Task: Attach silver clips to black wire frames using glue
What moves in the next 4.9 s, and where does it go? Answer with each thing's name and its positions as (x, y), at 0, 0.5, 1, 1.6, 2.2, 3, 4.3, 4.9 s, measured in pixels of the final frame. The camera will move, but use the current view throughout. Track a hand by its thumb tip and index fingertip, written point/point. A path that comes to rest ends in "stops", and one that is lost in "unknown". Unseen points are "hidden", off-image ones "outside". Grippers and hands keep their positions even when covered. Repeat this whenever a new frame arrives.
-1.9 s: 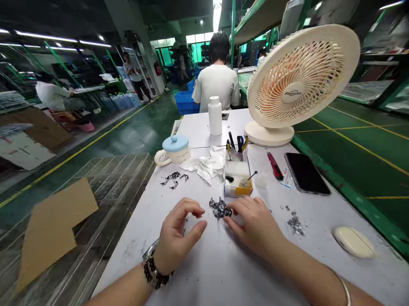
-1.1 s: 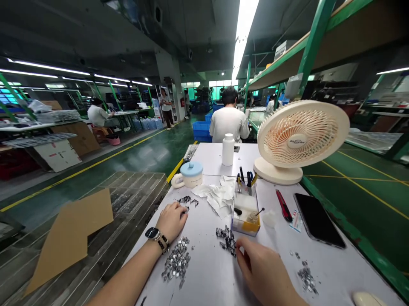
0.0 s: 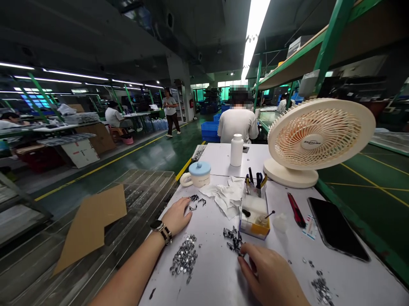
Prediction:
left hand: (194, 211)/(193, 202) (193, 208)/(191, 199) (189, 204)/(187, 202) (184, 204)/(182, 200) (182, 205)/(179, 200) (187, 206)/(185, 199) (195, 199)/(192, 198) (228, 274)/(232, 252)
right hand: (245, 257)/(244, 258) (244, 259)/(242, 259) (245, 259)/(242, 259) (245, 259)/(243, 259) (245, 260)/(243, 261) (244, 260)/(242, 261) (242, 256)/(237, 251) (235, 255)/(243, 270)

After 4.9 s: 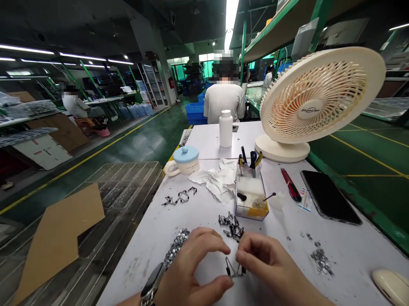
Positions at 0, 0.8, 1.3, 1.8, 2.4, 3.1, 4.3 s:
bunch of black wire frames: (231, 226) (231, 226) (229, 223) (262, 270) (272, 273) (271, 274) (249, 262)
left hand: (228, 278)/(230, 253) (234, 279)/(234, 256) (193, 207)/(190, 203) (181, 196)/(174, 194) (180, 196)/(174, 194) (180, 196)/(174, 194) (173, 192)/(170, 192)
right hand: (234, 253)/(244, 266) (240, 252)/(246, 265) (234, 260)/(222, 225) (265, 292)/(253, 258) outside/(291, 289) (294, 305)/(292, 295) outside/(239, 264)

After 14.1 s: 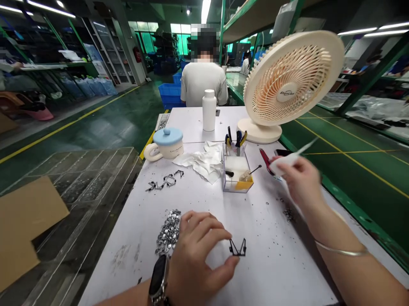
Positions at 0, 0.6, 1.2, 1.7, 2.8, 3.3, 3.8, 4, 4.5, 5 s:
white glue squeeze bottle: (285, 163) (279, 213) (272, 216) (271, 216) (282, 209) (281, 210) (328, 165) (279, 169) (257, 178) (257, 178)
black M-shaped wire frame: (238, 249) (238, 243) (238, 246) (238, 246) (237, 243) (237, 243) (238, 247) (244, 259) hidden hidden
left hand: (233, 249)/(231, 241) (232, 246)/(232, 234) (234, 250)/(234, 236) (234, 247)/(234, 236) (233, 246)/(233, 235) (233, 246)/(232, 235) (233, 246)/(232, 238) (240, 261)/(238, 250) outside outside
right hand: (277, 161)/(283, 166) (275, 207)/(273, 211) (267, 212)/(267, 215) (266, 214)/(265, 213) (271, 203)/(279, 214) (271, 204)/(282, 216) (333, 161)/(340, 170) (275, 172)/(289, 173) (262, 189)/(266, 187) (188, 218)/(187, 221)

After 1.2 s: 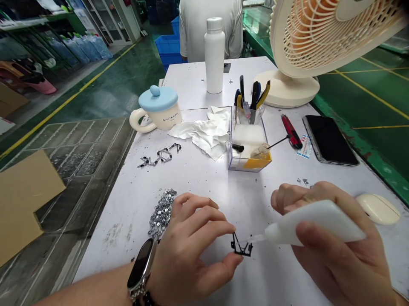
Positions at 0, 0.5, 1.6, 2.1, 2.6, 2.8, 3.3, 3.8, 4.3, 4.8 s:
white glue squeeze bottle: (310, 225) (307, 225) (330, 214) (327, 214) outside (312, 141) (278, 154) stops
black M-shaped wire frame: (242, 247) (242, 246) (241, 243) (241, 243) (243, 251) (250, 273) hidden hidden hidden (245, 289)
left hand: (236, 249)/(238, 234) (236, 246)/(238, 233) (235, 245)/(236, 233) (235, 244)/(234, 232) (235, 248)/(234, 239) (243, 273)/(241, 259) outside outside outside (242, 288)/(238, 268)
right hand: (302, 219)/(300, 221) (297, 220)/(294, 217) (310, 202)/(322, 219) (310, 203)/(324, 222) outside (305, 145)/(330, 147) (285, 171)/(291, 169) (182, 199)/(182, 203) (188, 199)/(187, 200) (241, 203)/(236, 199)

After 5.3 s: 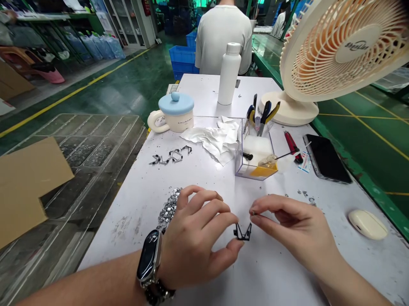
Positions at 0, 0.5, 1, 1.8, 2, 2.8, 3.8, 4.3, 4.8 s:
thin black stick tool: (283, 156) (283, 156) (283, 156) (283, 156) (283, 156) (283, 156) (283, 156) (278, 174) (271, 196)
left hand: (240, 234)/(240, 225) (236, 231)/(236, 224) (235, 230)/(230, 224) (236, 228)/(229, 223) (237, 229)/(229, 223) (238, 230)/(231, 224) (240, 239)/(229, 231) (244, 244)/(232, 236) (244, 245)/(230, 234)
right hand: (253, 218)/(255, 213) (247, 225)/(246, 229) (244, 225)/(242, 230) (241, 223)/(239, 228) (240, 223)/(238, 227) (250, 228)/(237, 229) (298, 174)/(326, 146) unknown

